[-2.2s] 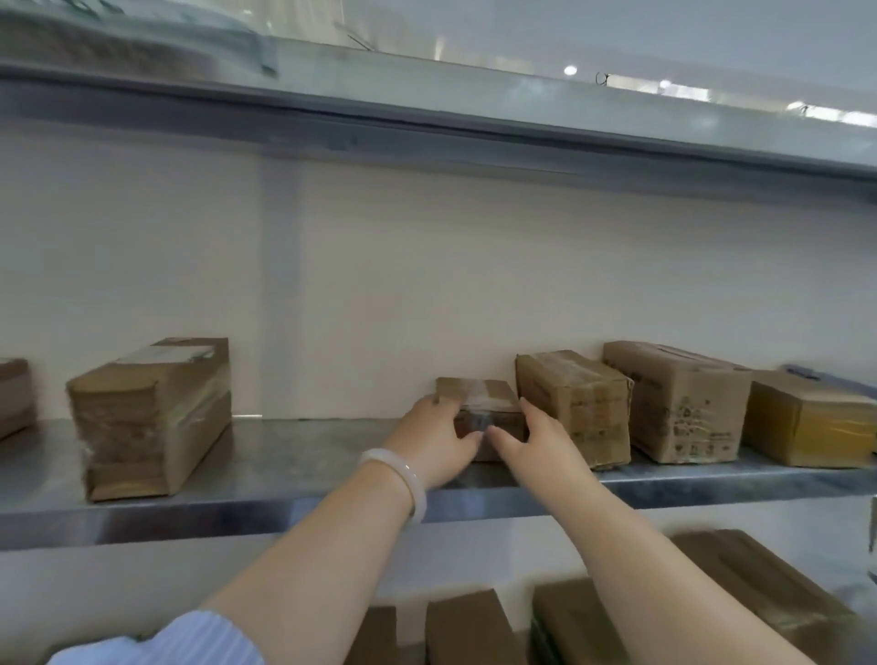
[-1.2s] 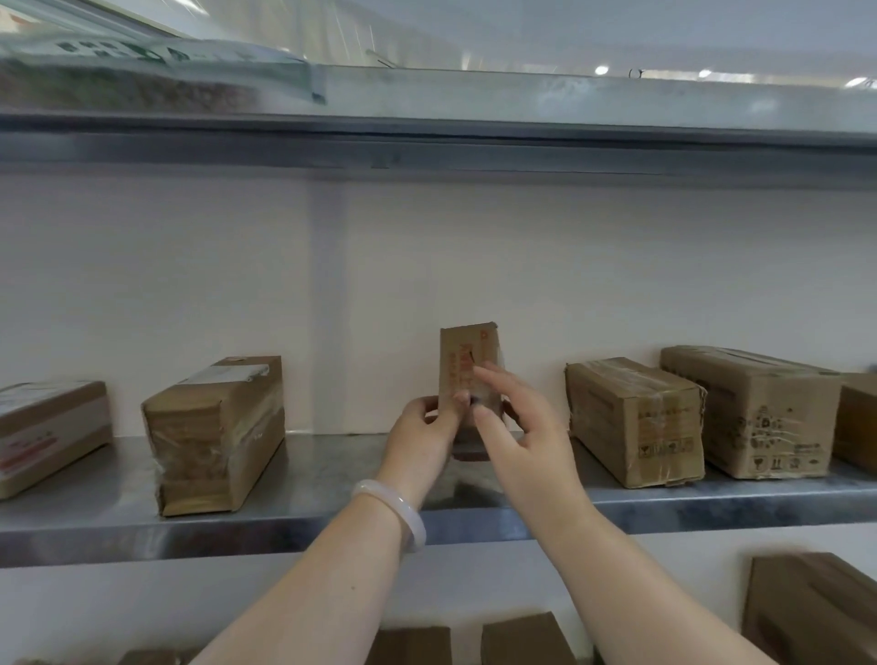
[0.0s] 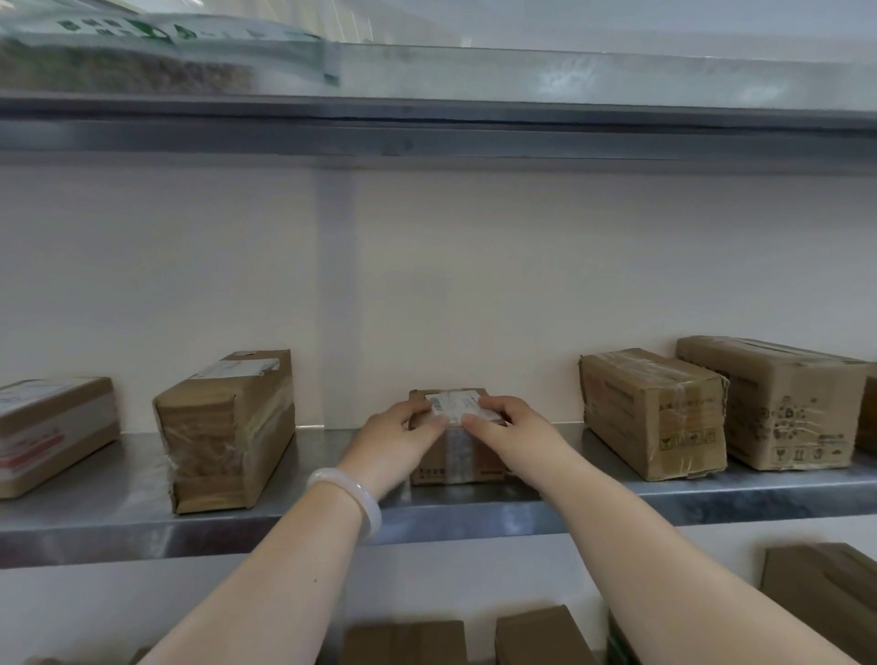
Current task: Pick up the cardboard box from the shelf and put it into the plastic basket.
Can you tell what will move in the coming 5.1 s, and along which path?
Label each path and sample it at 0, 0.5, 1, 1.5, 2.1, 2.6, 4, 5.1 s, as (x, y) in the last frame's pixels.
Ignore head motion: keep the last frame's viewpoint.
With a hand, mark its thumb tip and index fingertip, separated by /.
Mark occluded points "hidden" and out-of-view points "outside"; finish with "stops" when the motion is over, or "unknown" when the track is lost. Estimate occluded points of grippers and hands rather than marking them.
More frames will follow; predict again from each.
cardboard box with red stamp and blue note: (654, 413) (654, 413) (664, 407) (654, 367) (661, 371) (693, 374) hidden hidden
left hand: (445, 414)/(435, 400) (616, 383)/(586, 342) (663, 397)/(631, 373) (663, 382)/(598, 362) (638, 405)/(603, 354) (699, 417)/(629, 364) unknown
right hand: (464, 413)/(480, 394) (657, 330)/(664, 287) (682, 401)/(693, 371) (678, 413)/(675, 358) (697, 406)/(714, 359) (761, 409)/(778, 356) unknown

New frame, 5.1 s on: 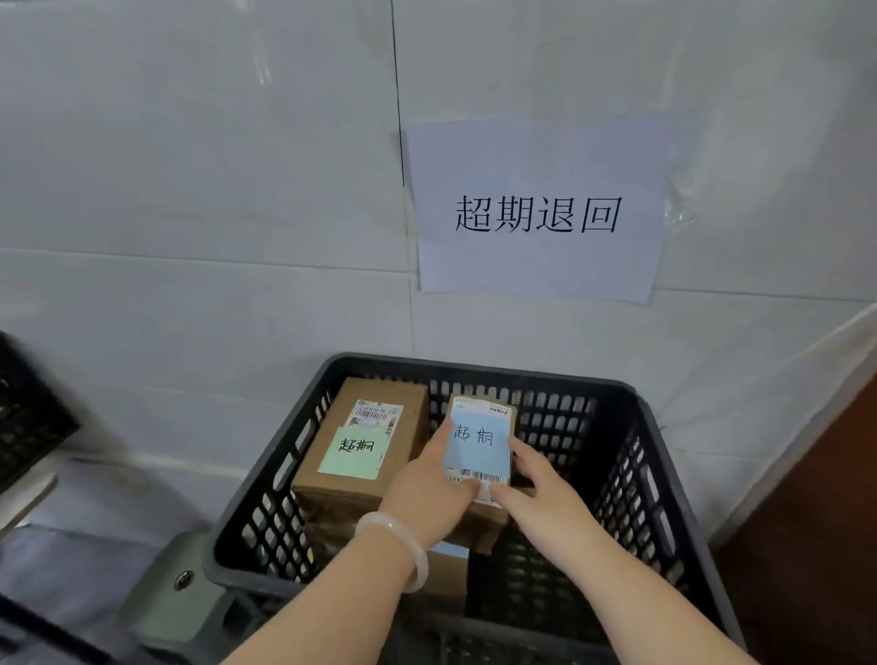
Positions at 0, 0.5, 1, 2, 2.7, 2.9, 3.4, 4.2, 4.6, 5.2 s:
cardboard box with red stamp and blue note: (478, 469) (452, 479) (448, 465) (430, 520) hidden hidden hidden hidden hidden hidden
left hand: (474, 477)/(456, 409) (467, 504)/(464, 447) (448, 519)/(466, 467) outside/(58, 580) unknown
right hand: (488, 481)/(504, 426) (498, 489)/(510, 448) (502, 493)/(511, 450) outside/(141, 544) unknown

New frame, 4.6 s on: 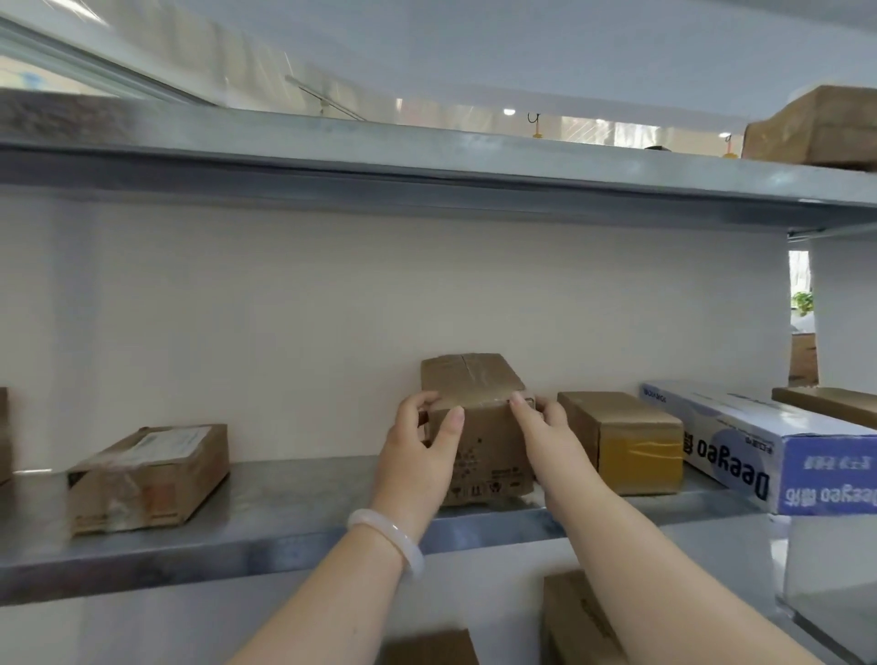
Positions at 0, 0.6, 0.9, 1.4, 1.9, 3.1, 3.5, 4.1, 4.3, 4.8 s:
cardboard box with cartoon print: (477, 428) (451, 381) (445, 387) (431, 393) (420, 397) (385, 439) stops
cardboard box with yellow tape and blue note: (623, 440) (623, 440) (623, 440) (623, 440) (623, 440) (623, 440) (623, 440) (624, 441) (630, 421) (622, 401)
left hand: (458, 409)/(443, 393) (465, 414)/(394, 381) (434, 422)/(402, 388) (434, 434)/(365, 378) (415, 402)/(363, 380) (384, 410)/(354, 345) (540, 394)/(530, 339) (617, 424)/(604, 403) (618, 410)/(601, 391) (637, 416)/(574, 381)
right hand: (518, 391)/(525, 389) (456, 450)/(465, 382) (497, 418)/(523, 371) (486, 447)/(490, 382) (460, 457)/(473, 387) (418, 417)/(440, 359) (544, 380)/(554, 331) (663, 405)/(650, 414) (668, 406)/(666, 390) (659, 439)/(675, 383)

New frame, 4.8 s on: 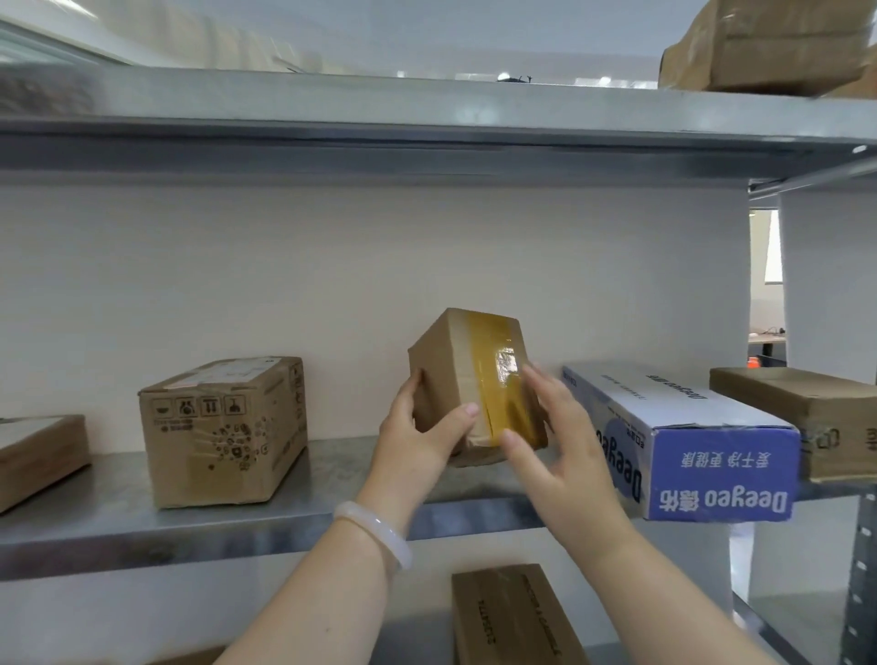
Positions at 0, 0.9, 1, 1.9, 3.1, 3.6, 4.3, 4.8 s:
cardboard box with yellow tape and blue note: (477, 387) (453, 393) (460, 395) hidden hidden hidden hidden hidden
left hand: (478, 405)/(431, 365) (450, 433)/(401, 375) (458, 432)/(413, 376) unknown
right hand: (496, 432)/(521, 365) (491, 441)/(498, 385) (499, 446)/(504, 391) unknown

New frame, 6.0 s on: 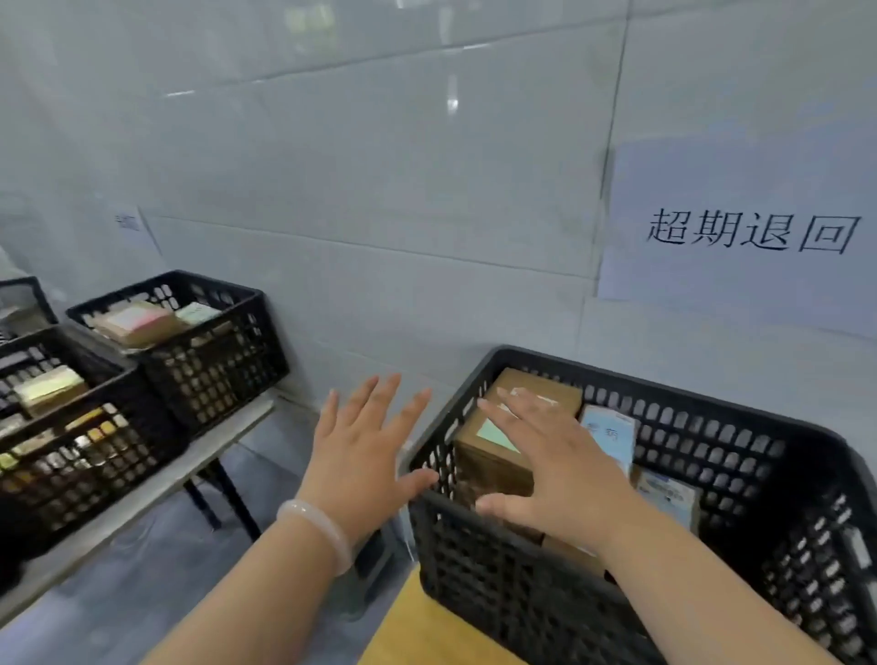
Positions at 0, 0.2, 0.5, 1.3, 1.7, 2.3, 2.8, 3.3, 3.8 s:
left hand: (440, 466)/(426, 381) (248, 503)/(221, 400) outside unknown
right hand: (471, 498)/(478, 390) (249, 533)/(253, 400) outside unknown

